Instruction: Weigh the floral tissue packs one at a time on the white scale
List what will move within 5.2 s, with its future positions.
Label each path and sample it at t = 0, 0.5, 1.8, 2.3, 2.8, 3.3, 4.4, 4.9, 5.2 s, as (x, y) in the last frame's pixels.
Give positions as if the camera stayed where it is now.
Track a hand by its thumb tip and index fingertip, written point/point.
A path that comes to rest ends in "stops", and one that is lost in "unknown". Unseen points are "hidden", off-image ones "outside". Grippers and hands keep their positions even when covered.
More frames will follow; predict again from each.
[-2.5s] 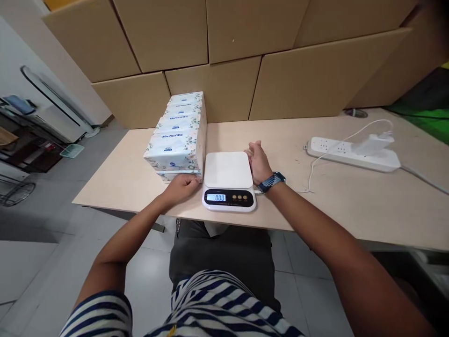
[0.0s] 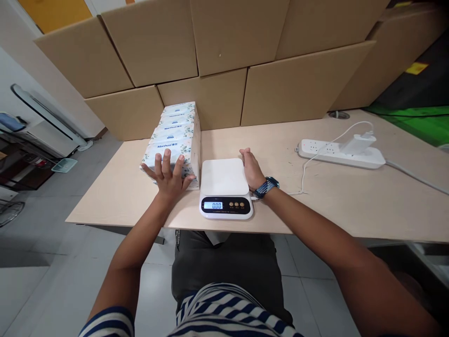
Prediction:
floral tissue pack: (168, 156) (168, 156) (233, 177) (222, 175) stops
left hand: (197, 176)/(179, 159) (110, 175)/(102, 156) (183, 172)/(214, 158) (171, 174)/(200, 155) (175, 202)/(188, 182) (185, 198)/(193, 182) (196, 198)/(195, 185) stops

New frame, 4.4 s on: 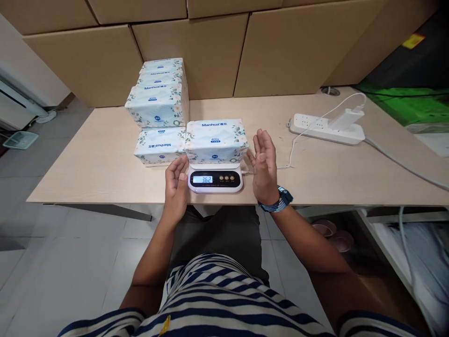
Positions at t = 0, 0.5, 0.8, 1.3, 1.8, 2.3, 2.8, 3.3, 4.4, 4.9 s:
floral tissue pack: (216, 139) (216, 139) (216, 139) (292, 108) (261, 107) (251, 95) (252, 96) (251, 93) (255, 93) (255, 93)
floral tissue pack: (161, 146) (161, 146) (161, 146) (161, 146) (161, 146) (161, 146) (161, 146) (161, 146) (155, 135) (214, 136)
left hand: (182, 172)/(181, 159) (182, 173)/(181, 158) (183, 173)/(180, 158) (266, 149)/(238, 117) (176, 202)/(158, 188) (158, 203)/(155, 188) (158, 202)/(156, 188) (155, 204)/(156, 191) (93, 152)/(129, 122) (174, 133)/(195, 122)
right hand: (260, 154)/(260, 126) (261, 154)/(266, 125) (261, 152)/(269, 124) (301, 133)/(325, 99) (246, 123)/(243, 104) (236, 108)/(237, 95) (237, 106)/(239, 95) (235, 105)/(237, 94) (193, 100)/(190, 83) (250, 104)/(239, 106)

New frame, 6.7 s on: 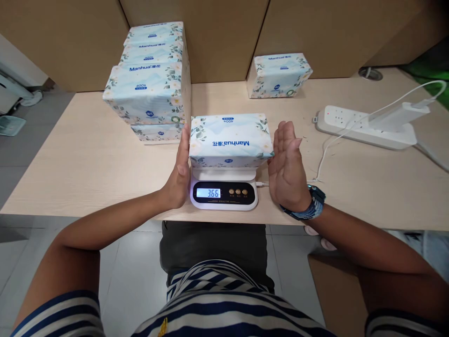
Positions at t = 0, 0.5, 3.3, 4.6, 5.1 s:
floral tissue pack: (230, 141) (230, 141) (300, 20) (295, 37) (295, 37)
floral tissue pack: (145, 94) (145, 94) (145, 94) (225, 143) (234, 143)
left hand: (181, 168)/(187, 125) (179, 167)/(184, 124) (281, 22)/(264, 29) unknown
right hand: (298, 139)/(288, 112) (297, 141)/(289, 111) (285, 66)/(314, 20) (279, 146)/(258, 112) (277, 122)/(261, 103)

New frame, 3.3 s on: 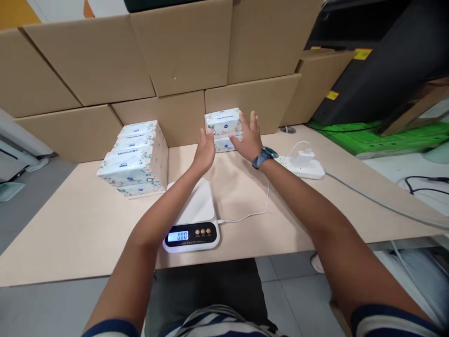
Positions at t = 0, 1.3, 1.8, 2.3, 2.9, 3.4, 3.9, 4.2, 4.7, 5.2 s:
floral tissue pack: (128, 168) (185, 198) (195, 195) (198, 192) stops
right hand: (228, 141)/(236, 118) (214, 199)/(208, 174) (216, 181)/(215, 164) (249, 170)/(232, 159) (243, 180)/(226, 167) (245, 181)/(226, 167) (240, 183)/(224, 175) (235, 179)/(218, 178) (227, 181)/(207, 186) (234, 180)/(214, 184)

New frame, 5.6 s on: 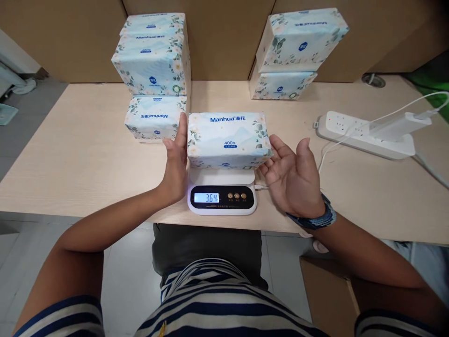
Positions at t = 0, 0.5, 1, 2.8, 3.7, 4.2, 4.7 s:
floral tissue pack: (228, 139) (225, 136) (288, 122) (293, 99) stops
floral tissue pack: (156, 118) (156, 118) (156, 118) (214, 123) (227, 131) stops
left hand: (162, 136)/(191, 108) (162, 153)/(191, 112) (259, 115)/(257, 88) (148, 126)/(180, 120) (165, 118)/(171, 118) (170, 122)/(177, 121) (173, 125)/(179, 121)
right hand: (303, 140)/(262, 129) (263, 187)/(271, 132) (284, 133)/(284, 116) unknown

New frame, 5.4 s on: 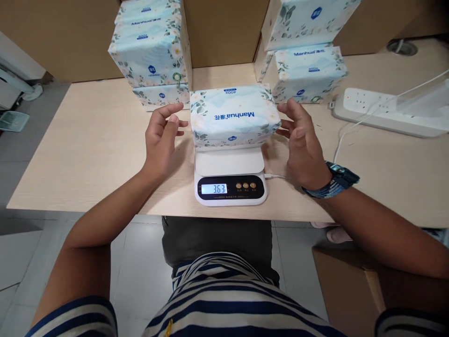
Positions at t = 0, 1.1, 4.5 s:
left hand: (175, 117)/(181, 113) (154, 128)/(155, 90) (85, 74)/(112, 63)
right hand: (296, 138)/(287, 99) (326, 119)/(332, 84) (155, 19)/(202, 26)

